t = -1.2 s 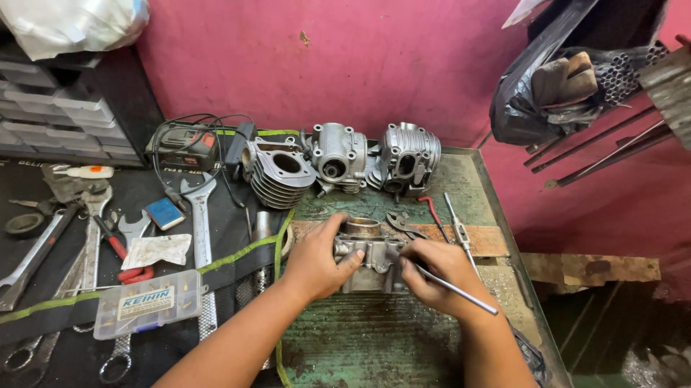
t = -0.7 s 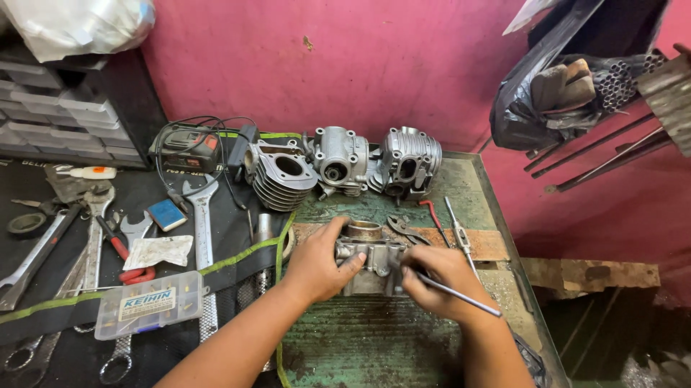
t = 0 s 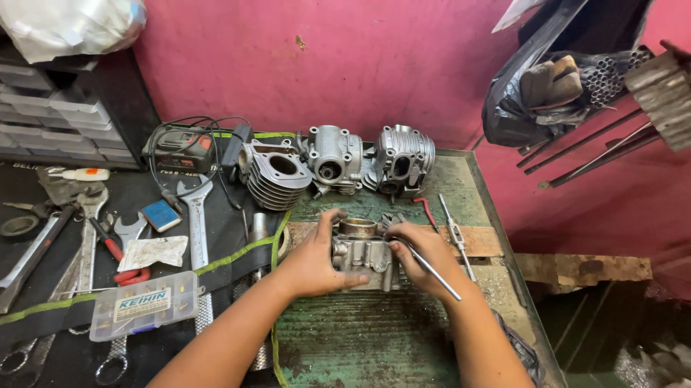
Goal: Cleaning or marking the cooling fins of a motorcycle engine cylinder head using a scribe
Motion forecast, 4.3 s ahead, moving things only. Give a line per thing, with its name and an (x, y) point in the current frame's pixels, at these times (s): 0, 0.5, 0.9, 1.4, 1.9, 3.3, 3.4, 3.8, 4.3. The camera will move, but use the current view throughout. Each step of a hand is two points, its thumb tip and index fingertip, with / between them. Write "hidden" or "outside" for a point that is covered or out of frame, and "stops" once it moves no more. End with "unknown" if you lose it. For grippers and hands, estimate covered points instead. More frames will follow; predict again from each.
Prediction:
thin steel scribe rod: (431, 269) (422, 257) (428, 253) (419, 260) (471, 263) (456, 278) (455, 280) (450, 281) (461, 280)
left hand: (372, 282)/(343, 218) (381, 280)/(358, 215) (355, 285)/(367, 227) (342, 276)/(363, 227) (341, 271)/(363, 221) (337, 268)/(370, 226) (337, 268)/(370, 226) (337, 268)/(369, 226) (335, 262)/(363, 219)
right hand: (391, 239)/(382, 233) (381, 234)/(388, 230) (392, 228)/(397, 231) (396, 226)/(393, 232) (432, 230)/(412, 214) (408, 258)/(402, 256) (406, 260)/(399, 260) (403, 264)/(396, 265) (411, 256)/(406, 255)

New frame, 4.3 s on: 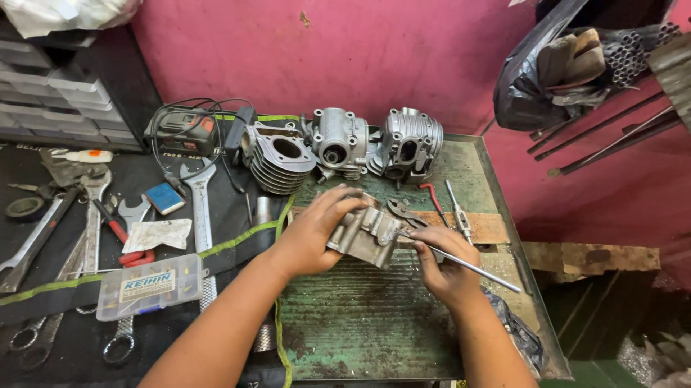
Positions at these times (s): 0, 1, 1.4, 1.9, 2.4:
thin steel scribe rod: (466, 264) (451, 259) (442, 270) (444, 267) (443, 262)
right hand: (416, 240)/(411, 239) (400, 246)/(396, 249) (394, 251)/(392, 255) (398, 248)/(394, 252) (403, 242)/(401, 244)

